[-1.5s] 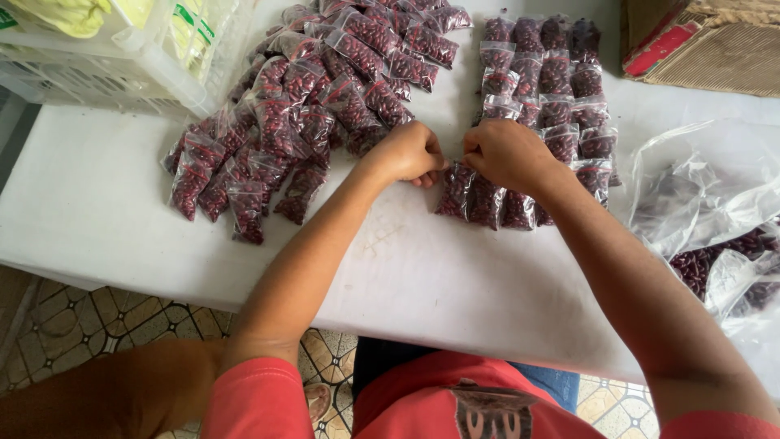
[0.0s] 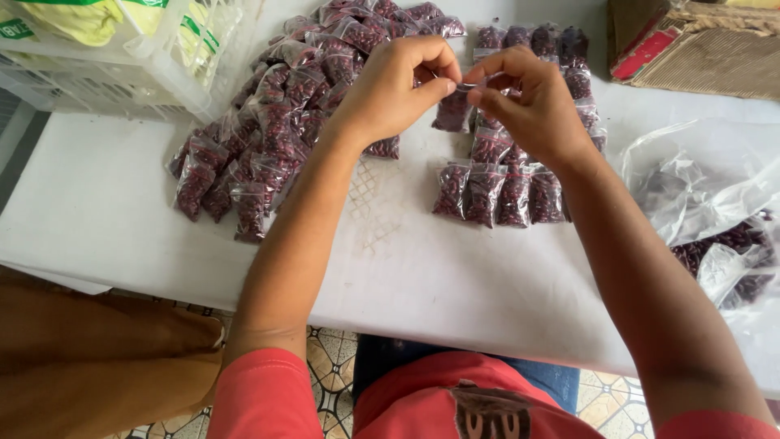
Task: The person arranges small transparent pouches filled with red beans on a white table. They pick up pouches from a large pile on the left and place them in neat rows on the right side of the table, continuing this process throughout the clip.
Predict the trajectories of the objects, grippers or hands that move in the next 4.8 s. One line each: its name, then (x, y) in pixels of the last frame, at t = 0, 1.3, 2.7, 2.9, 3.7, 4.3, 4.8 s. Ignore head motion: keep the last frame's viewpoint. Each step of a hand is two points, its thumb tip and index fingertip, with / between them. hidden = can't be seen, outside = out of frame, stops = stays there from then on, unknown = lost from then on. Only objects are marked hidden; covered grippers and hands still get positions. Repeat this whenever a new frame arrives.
small clear pouch of red beans: (453, 110) (457, 145) stops
small clear pouch of red beans: hidden hidden hidden hidden (398, 38) (463, 68) (452, 99)
left hand: (453, 82)/(452, 87) (454, 117)/(448, 108) (420, 46)/(418, 24) outside (409, 12)/outside (468, 38)/(466, 14) (459, 67)/(452, 76)
right hand: (471, 92)/(470, 82) (475, 119)/(467, 97) (490, 93)/(481, 85) (472, 85)/(464, 81) (460, 44)/(454, 29) (479, 33)/(478, 38) (475, 67)/(472, 72)

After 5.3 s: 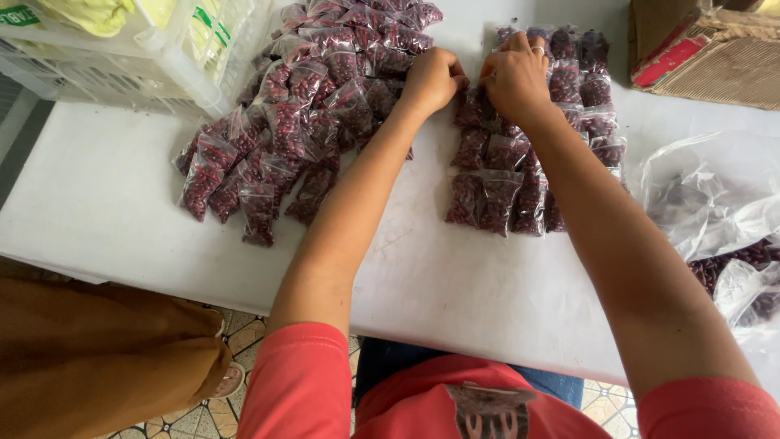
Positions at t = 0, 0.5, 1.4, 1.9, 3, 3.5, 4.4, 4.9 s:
small clear pouch of red beans: hidden hidden hidden (482, 39) (473, 72) stops
small clear pouch of red beans: hidden hidden hidden hidden hidden (431, 24) (483, 12) (477, 27)
left hand: (468, 80)/(460, 88) (378, 25)/(389, 39) unknown
right hand: (490, 77)/(486, 76) (487, 75)/(486, 71) (486, 22)/(484, 7) (502, 10)/(500, 17) (486, 54)/(480, 58) (514, 16)/(505, 18) (492, 1)/outside outside/(499, 10)

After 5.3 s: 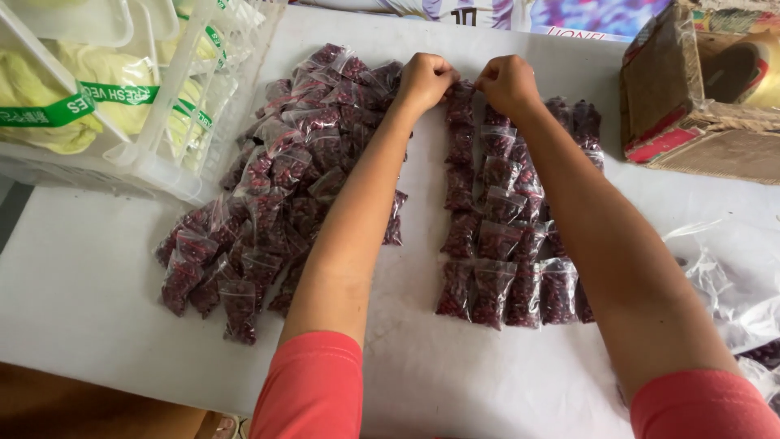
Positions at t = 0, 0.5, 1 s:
left hand: (459, 73)/(458, 82) (460, 82)/(460, 87) (460, 96)/(452, 68)
right hand: (481, 82)/(480, 90) (485, 87)/(478, 92) (482, 95)/(500, 104)

